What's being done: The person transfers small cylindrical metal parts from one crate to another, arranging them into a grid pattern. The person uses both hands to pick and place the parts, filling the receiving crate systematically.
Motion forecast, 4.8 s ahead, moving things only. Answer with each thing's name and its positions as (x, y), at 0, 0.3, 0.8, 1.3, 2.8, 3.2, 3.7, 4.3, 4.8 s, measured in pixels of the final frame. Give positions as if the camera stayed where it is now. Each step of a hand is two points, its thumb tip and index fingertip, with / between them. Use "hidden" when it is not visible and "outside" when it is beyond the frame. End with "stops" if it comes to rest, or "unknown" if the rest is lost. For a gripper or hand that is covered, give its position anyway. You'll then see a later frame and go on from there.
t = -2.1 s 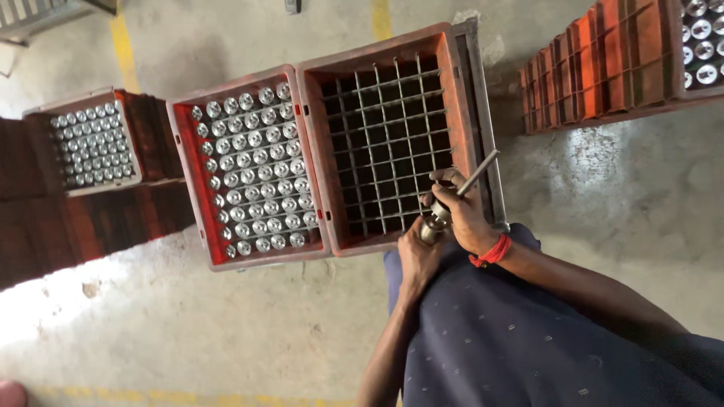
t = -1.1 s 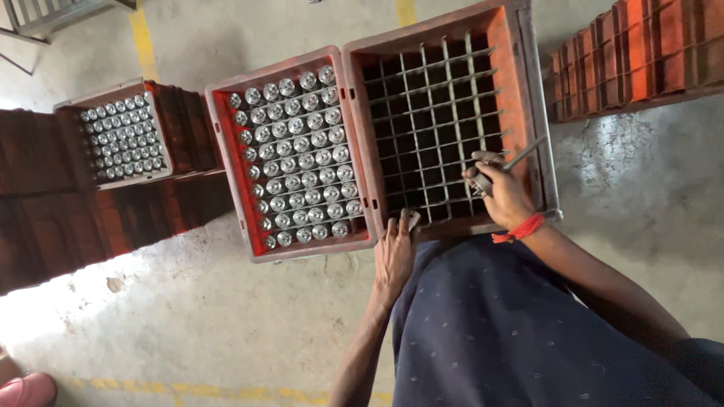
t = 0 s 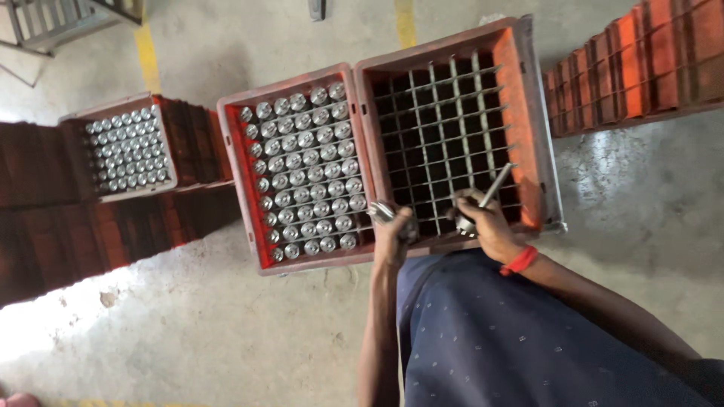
metal hand tool with rod handle: (483, 203) (494, 189) (508, 185) (512, 204) (523, 183) (511, 202) (484, 216) (485, 202) (532, 180)
shiny metal cylinder: (386, 214) (454, 227) (430, 234) stops
shiny metal cylinder: (358, 202) (358, 202) (358, 202) (358, 202) (447, 232) stops
shiny metal cylinder: (353, 185) (353, 185) (353, 185) (353, 185) (353, 185) (353, 185) (326, 198) (455, 234) (466, 225)
left hand: (408, 207)/(401, 210) (472, 230)/(462, 222) (441, 235)/(428, 216) (357, 216)/(352, 213) (459, 237)/(452, 212) (388, 214)/(385, 209) (339, 204)/(322, 184) (471, 243)/(462, 227) (473, 237)/(477, 216)
right hand: (460, 200)/(455, 198) (470, 184)/(467, 179) (485, 179)/(482, 173) (508, 183)/(492, 189) (498, 176)/(497, 172) (491, 193)/(488, 189) (463, 208)/(463, 204) (459, 199)/(455, 194) (508, 172)/(506, 169)

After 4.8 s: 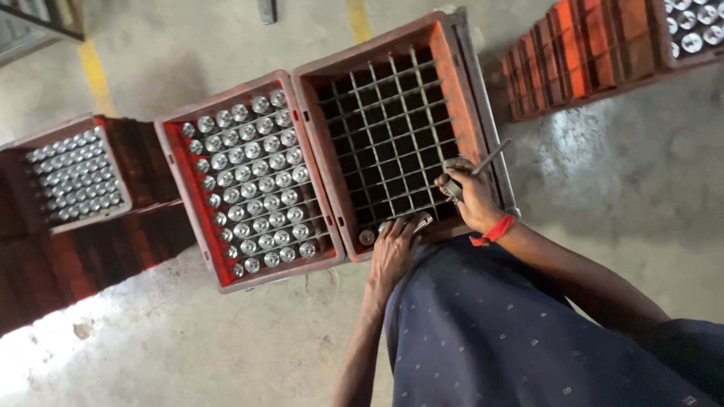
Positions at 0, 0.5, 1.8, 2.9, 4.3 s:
metal hand tool with rod handle: (472, 174) (459, 201) (450, 187) (448, 210) (509, 178)
shiny metal cylinder: (300, 174) (299, 194) (427, 224) hidden (442, 208)
shiny metal cylinder: (294, 156) (294, 156) (294, 156) (268, 166) (463, 205)
left hand: (420, 237)/(421, 216) (299, 196)/(286, 188) (444, 235)/(426, 218) (280, 166)/(270, 158) (440, 230)/(447, 220)
right hand: (449, 169)/(447, 165) (439, 193)/(437, 190) (428, 186)/(423, 183) (430, 204)/(428, 199) (489, 169)/(486, 162)

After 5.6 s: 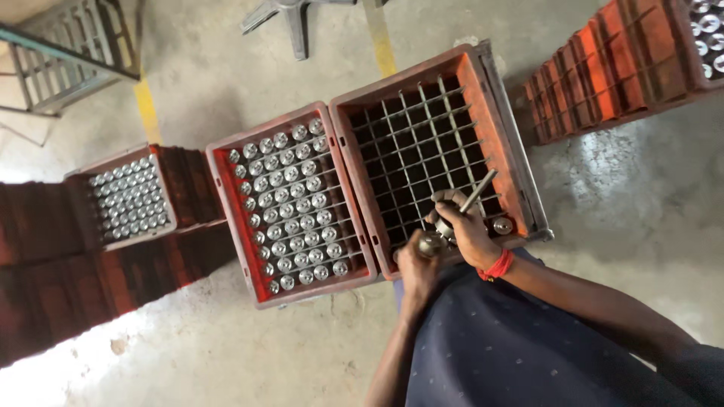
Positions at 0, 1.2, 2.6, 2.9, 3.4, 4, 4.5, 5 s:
metal hand tool with rod handle: (464, 208) (488, 227) (474, 200) (483, 207) (487, 238) (474, 223) (470, 221) (502, 200)
shiny metal cylinder: (429, 242) (392, 236) stops
shiny metal cylinder: (320, 144) (320, 144) (432, 246) (408, 231) stops
shiny metal cylinder: (316, 125) (316, 125) (316, 125) (316, 125) (311, 130) (365, 205) (454, 253) (426, 229)
left hand: (441, 245)/(432, 239) (317, 157)/(302, 149) (444, 250)/(427, 233) (397, 250)/(402, 227) (308, 135)/(291, 124) (381, 200)/(381, 209) (467, 259)/(456, 244) (420, 249)/(426, 222)
right hand: (439, 207)/(435, 202) (470, 220)/(467, 215) (453, 198)/(449, 194) (462, 205)/(459, 201) (468, 231)/(466, 226) (452, 224)/(447, 219) (443, 222)/(438, 221) (482, 195)/(480, 190)

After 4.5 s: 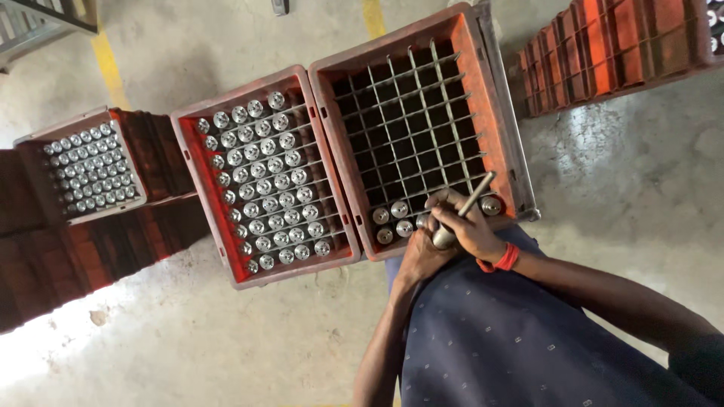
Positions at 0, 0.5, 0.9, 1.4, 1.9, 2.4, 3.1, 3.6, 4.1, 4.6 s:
metal hand tool with rod handle: (464, 208) (497, 184) (474, 206) (448, 215) (466, 212) (519, 182) (469, 203) (451, 213) (485, 204) (533, 183)
shiny metal cylinder: (442, 236) (415, 211) stops
shiny metal cylinder: (316, 230) (316, 230) (315, 230) (301, 243) (443, 234) (436, 204) stops
shiny metal cylinder: (321, 248) (321, 248) (321, 248) (321, 248) (321, 248) (321, 248) (319, 250) (358, 232) (457, 234) (462, 198)
left hand: (457, 246)/(446, 230) (409, 234)/(417, 207) (318, 237)/(299, 232) (307, 250)/(298, 231) (456, 243)/(442, 230) (432, 235)/(443, 202) (326, 253)/(305, 253) (376, 235)/(368, 223) (476, 245)/(466, 229) (439, 229)/(442, 217)
right hand: (435, 209)/(430, 207) (476, 178)/(474, 173) (454, 201)/(451, 196) (427, 214)/(422, 209) (438, 209)/(433, 207) (496, 175)/(493, 170) (447, 198)/(443, 194) (428, 214)/(423, 212) (460, 204)/(453, 201) (509, 175)/(506, 170)

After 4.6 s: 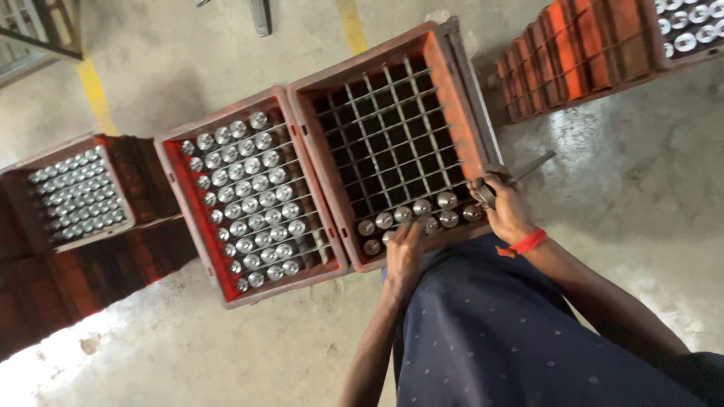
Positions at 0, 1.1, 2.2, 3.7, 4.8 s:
metal hand tool with rod handle: (509, 183) (435, 202) (499, 206) (477, 181) (440, 223)
shiny metal cylinder: (296, 227) (405, 238) (462, 196) stops
shiny metal cylinder: (290, 210) (290, 210) (304, 233) (385, 228) (358, 214)
shiny metal cylinder: (283, 193) (283, 193) (283, 193) (283, 193) (289, 230)
left hand: (422, 233)/(424, 221) (415, 244)/(406, 228) (311, 232)/(301, 224) (395, 232)/(377, 217) (307, 224)/(305, 218)
right hand: (487, 176)/(483, 172) (411, 201)/(408, 198) (477, 197)/(473, 193) (456, 174)/(452, 171) (419, 219)/(416, 215)

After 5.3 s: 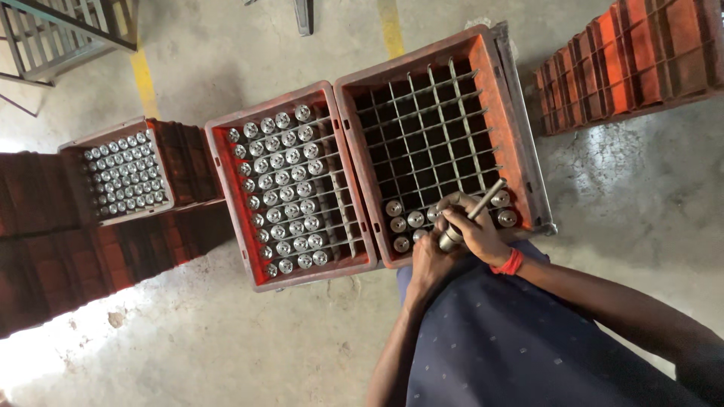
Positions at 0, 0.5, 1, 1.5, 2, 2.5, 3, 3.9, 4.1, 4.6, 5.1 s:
metal hand tool with rod handle: (473, 213) (514, 182) (491, 214) (478, 218) (473, 211) (510, 186) (499, 219) (467, 207) (477, 211) (529, 186) (508, 219)
shiny metal cylinder: (449, 240) (411, 205) stops
shiny metal cylinder: (315, 167) (315, 167) (307, 169) (327, 212) (451, 238) (426, 200) stops
shiny metal cylinder: (310, 149) (310, 149) (310, 149) (310, 149) (310, 149) (310, 149) (303, 152) (443, 241) (459, 240) (445, 192) (444, 192)
left hand: (462, 247)/(451, 230) (416, 225)/(408, 198) (319, 170)/(301, 161) (340, 200)/(340, 201) (464, 243)/(450, 229) (418, 224)/(427, 195) (313, 153)/(292, 146) (457, 249)/(447, 236) (472, 249)/(462, 238) (439, 219)/(448, 192) (304, 134)/(284, 122)
right hand: (445, 210)/(440, 208) (491, 176)/(489, 171) (469, 208)/(465, 204) (455, 215)/(450, 210) (447, 209)/(442, 206) (487, 179)/(485, 175) (476, 208)/(474, 204) (442, 207)/(438, 204) (451, 215)/(445, 213) (503, 178)/(501, 171) (484, 210)/(483, 205)

